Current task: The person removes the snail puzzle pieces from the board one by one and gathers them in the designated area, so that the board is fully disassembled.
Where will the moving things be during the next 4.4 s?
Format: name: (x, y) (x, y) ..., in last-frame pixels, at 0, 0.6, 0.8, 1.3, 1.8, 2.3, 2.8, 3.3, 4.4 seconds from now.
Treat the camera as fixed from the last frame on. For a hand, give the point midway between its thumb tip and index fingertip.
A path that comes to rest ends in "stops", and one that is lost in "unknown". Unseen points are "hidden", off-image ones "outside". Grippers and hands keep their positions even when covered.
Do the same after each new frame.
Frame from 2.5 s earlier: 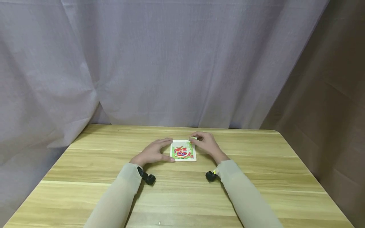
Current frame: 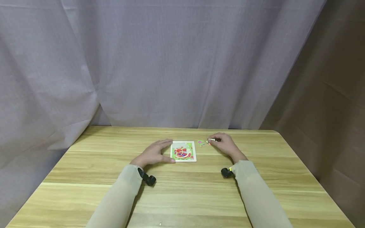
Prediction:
right hand: (214, 140) (213, 140) (213, 141) (213, 141) (213, 141) (213, 140) (213, 137) (192, 144) (191, 145)

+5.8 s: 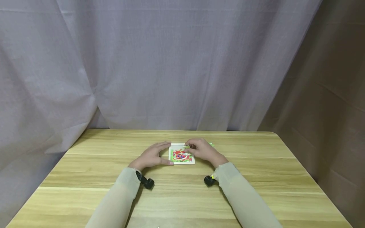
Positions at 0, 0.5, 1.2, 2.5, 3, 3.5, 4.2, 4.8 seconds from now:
green corner puzzle piece: (187, 148) (188, 146) (197, 140) (218, 145) stops
right hand: (191, 149) (191, 148) (201, 139) (222, 142) (222, 144) (222, 143) (224, 139) (224, 139)

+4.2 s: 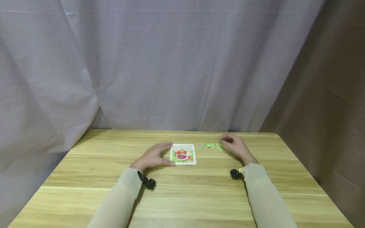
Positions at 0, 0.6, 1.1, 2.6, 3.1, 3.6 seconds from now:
right hand: (226, 140) (225, 140) (208, 143) (180, 152) (180, 151) (186, 149)

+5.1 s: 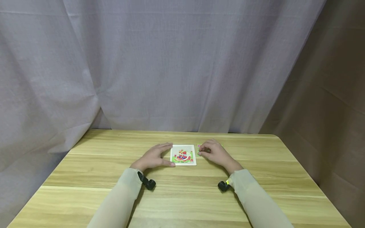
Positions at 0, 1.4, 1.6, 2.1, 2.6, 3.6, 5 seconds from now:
right hand: (205, 152) (205, 152) (205, 151) (192, 150) (187, 152) (186, 150) (188, 148)

